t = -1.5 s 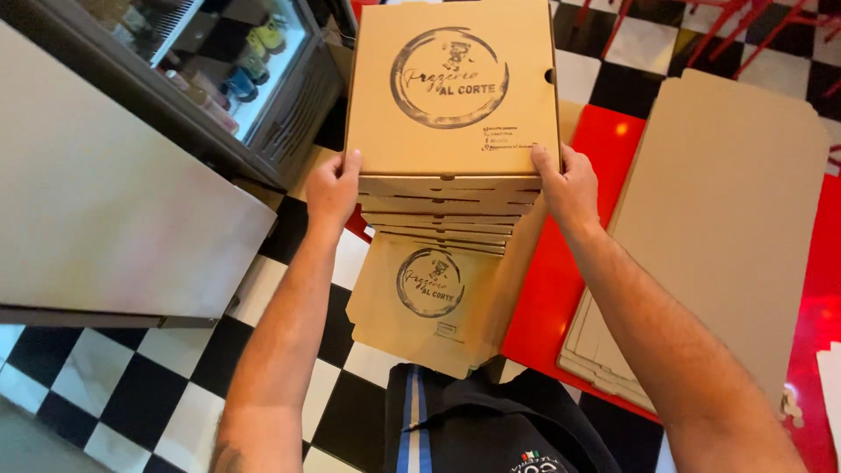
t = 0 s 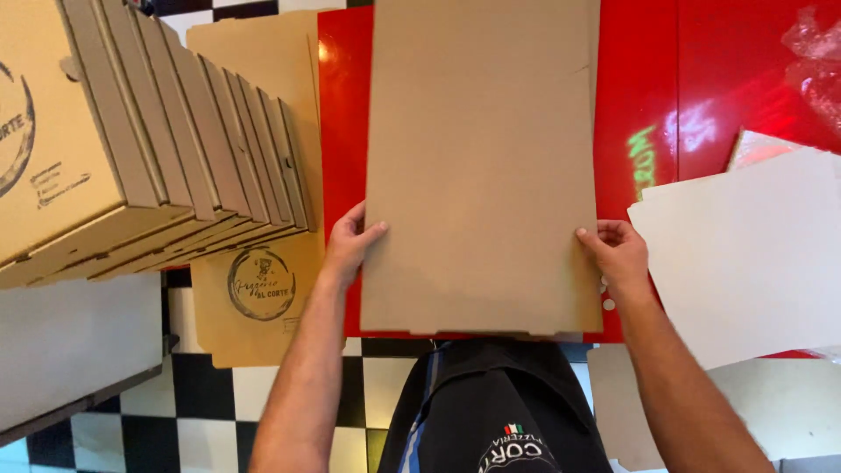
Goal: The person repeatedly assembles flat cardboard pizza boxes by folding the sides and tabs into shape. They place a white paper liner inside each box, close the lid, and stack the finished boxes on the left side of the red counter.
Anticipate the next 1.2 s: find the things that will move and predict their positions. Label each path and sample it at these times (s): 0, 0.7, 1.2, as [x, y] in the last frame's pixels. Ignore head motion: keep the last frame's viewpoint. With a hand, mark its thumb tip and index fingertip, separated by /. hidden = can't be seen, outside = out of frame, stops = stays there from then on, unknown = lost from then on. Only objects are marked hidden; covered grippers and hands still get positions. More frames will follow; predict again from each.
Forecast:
flat cardboard pizza box blank: [482, 151] [474, 162] [476, 191]
left hand: [387, 225]/[375, 198] [360, 255]/[383, 230] [355, 271]/[377, 258]
right hand: [582, 235]/[598, 226] [578, 269]/[562, 234] [594, 289]/[564, 274]

